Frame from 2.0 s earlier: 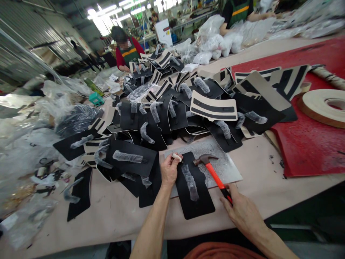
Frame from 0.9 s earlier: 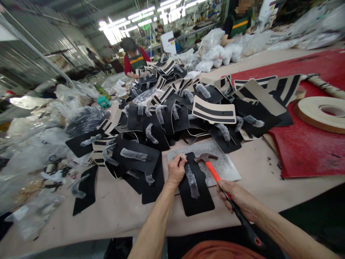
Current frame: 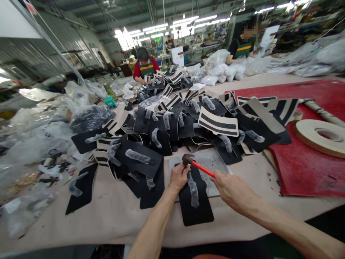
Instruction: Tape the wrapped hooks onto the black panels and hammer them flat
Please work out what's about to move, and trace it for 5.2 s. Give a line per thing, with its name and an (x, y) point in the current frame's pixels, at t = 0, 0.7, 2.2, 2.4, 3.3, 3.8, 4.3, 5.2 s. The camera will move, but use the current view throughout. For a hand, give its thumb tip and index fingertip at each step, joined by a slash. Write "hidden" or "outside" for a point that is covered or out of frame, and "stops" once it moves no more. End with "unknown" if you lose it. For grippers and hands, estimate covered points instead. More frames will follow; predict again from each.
claw hammer with orange and black handle: (212, 175) (226, 156) (222, 176) stops
small white-wrapped punch tool: (187, 166) (186, 164) (186, 161) (187, 158) (162, 176) (163, 176) stops
black panel with wrapped handle: (194, 194) (194, 194) (193, 192) (193, 192) hidden hidden (199, 186) (185, 178)
left hand: (187, 168)/(190, 168) (187, 167)/(190, 165) (189, 167)/(190, 167) (185, 160)/(185, 159) (163, 176)/(161, 174) (164, 175)/(162, 173) (164, 175)/(162, 174) (167, 175)/(164, 172)
right hand: (214, 174)/(218, 179) (218, 164)/(224, 171) (197, 184)/(190, 172) (196, 184)/(190, 173) unknown

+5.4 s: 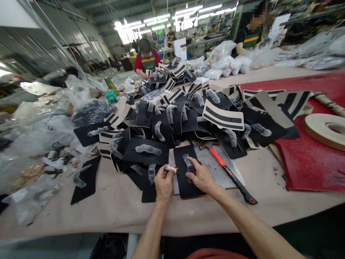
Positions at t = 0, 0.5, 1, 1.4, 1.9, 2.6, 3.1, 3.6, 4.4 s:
small white-wrapped punch tool: (171, 168) (172, 169) (153, 168) (140, 170) (155, 172) (152, 170) (165, 174) (165, 167) (176, 158)
black panel with wrapped handle: (188, 171) (189, 171) (189, 183) (197, 174) (188, 182) (182, 167) (188, 186) stops
left hand: (173, 168)/(170, 165) (174, 168)/(171, 166) (153, 167)/(150, 165) (144, 168)/(141, 167) (156, 171)/(154, 170) (152, 168)/(150, 167) (168, 173)/(167, 171) (169, 166)/(167, 164) (178, 158)/(178, 157)
right hand: (189, 174)/(187, 157) (187, 169)/(189, 158) (194, 169)/(188, 171) (199, 163)/(200, 157) (187, 178)/(191, 169) (196, 169)/(191, 170) (190, 181)/(177, 172) (184, 182)/(185, 167) (184, 182)/(184, 173)

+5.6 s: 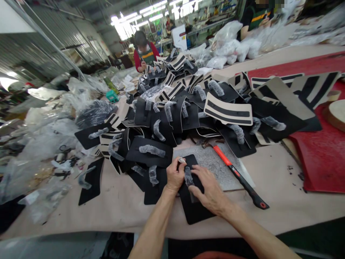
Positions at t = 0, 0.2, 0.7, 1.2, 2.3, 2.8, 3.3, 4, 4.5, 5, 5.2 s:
claw hammer with orange and black handle: (234, 171) (233, 169) (232, 174) (239, 144) (229, 167) stops
small white-wrapped punch tool: (182, 160) (183, 159) (183, 160) (183, 160) (168, 157) hidden hidden (168, 166) (169, 160) (174, 162) (185, 159)
black panel with wrapped handle: (193, 189) (194, 189) (194, 189) (194, 189) (195, 189) (114, 224) hidden hidden hidden hidden hidden
black panel with wrapped handle: (150, 152) (150, 152) (150, 152) (150, 152) (150, 152) (148, 152) (146, 153) (193, 186) (191, 189) (196, 191) (205, 188)
left hand: (184, 162)/(184, 161) (184, 162)/(186, 161) (185, 163)/(186, 161) (184, 163)/(186, 162) (169, 156)/(172, 159) unknown
right hand: (195, 183)/(193, 172) (231, 170)/(234, 167) (225, 162)/(228, 174) (224, 154)/(228, 160) (191, 182)/(191, 179) (109, 236)/(105, 217) (152, 158)/(153, 147) (189, 179)/(188, 165) (185, 183)/(183, 169) (190, 186)/(188, 171) (201, 185)/(198, 171)

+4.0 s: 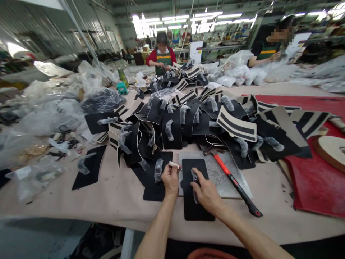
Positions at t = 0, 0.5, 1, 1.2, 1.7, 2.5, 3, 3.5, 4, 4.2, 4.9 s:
claw hammer with orange and black handle: (231, 178) (231, 178) (231, 178) (231, 178) (231, 178) (231, 178) (231, 178) (254, 191) (243, 183) (295, 164) (255, 181)
small white-wrapped punch tool: (174, 165) (177, 159) (180, 162) (191, 161) (194, 158) (197, 162) (198, 163) stops
black panel with wrapped handle: (196, 189) (193, 191) (198, 193) (207, 192) (204, 192) (203, 192) (206, 193) stops
left hand: (176, 164)/(176, 164) (180, 159)/(179, 159) (182, 161)/(181, 161) (193, 163)/(192, 162) (197, 158)/(195, 156) (199, 162)/(198, 162) (201, 165)/(201, 164) (202, 166)/(203, 166) stops
right hand: (195, 180)/(194, 167) (190, 183)/(188, 171) (195, 187)/(194, 173) (205, 187)/(203, 175) (200, 185)/(195, 176) (199, 182)/(203, 175) (210, 183)/(211, 174) (247, 188)/(250, 189) (243, 183)/(249, 188) (278, 167)/(275, 170) (226, 181)/(217, 168)

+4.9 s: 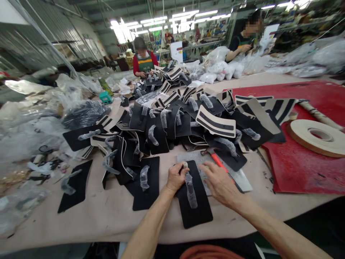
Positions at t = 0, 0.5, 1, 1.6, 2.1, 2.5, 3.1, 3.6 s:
claw hammer with orange and black handle: (224, 170) (224, 170) (224, 170) (224, 170) (224, 170) (224, 170) (231, 187) (232, 153)
small white-wrapped punch tool: (185, 165) (167, 158) (166, 163) (180, 161) (183, 161) (186, 164) stops
black panel with wrapped handle: (192, 194) (192, 195) (194, 184) (191, 189) stops
left hand: (187, 169)/(188, 167) (168, 156)/(168, 158) (168, 163)/(168, 162) (182, 162)/(183, 161) (185, 162)/(186, 162) (187, 166)/(188, 164) stops
right hand: (208, 179)/(199, 168) (193, 184)/(186, 183) (192, 180)/(194, 168) (187, 186)/(189, 179) (188, 186)/(189, 179) (189, 187)/(190, 177) (221, 177)/(224, 182) (226, 158)/(230, 165)

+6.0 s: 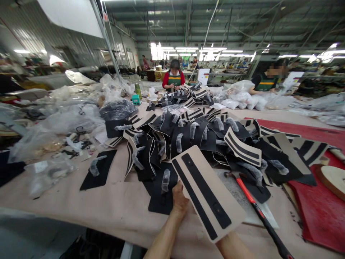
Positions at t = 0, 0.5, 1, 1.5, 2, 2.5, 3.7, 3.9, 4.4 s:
claw hammer with orange and black handle: (255, 206) (255, 206) (255, 206) (255, 206) (255, 206) (255, 206) (262, 213) (258, 186) (253, 183)
small white-wrapped punch tool: hidden (186, 181) (187, 181) (187, 181) (195, 171) (204, 172) (207, 174) stops
black panel with wrapped handle: (164, 186) (164, 186) (162, 188) (211, 201) (211, 204) stops

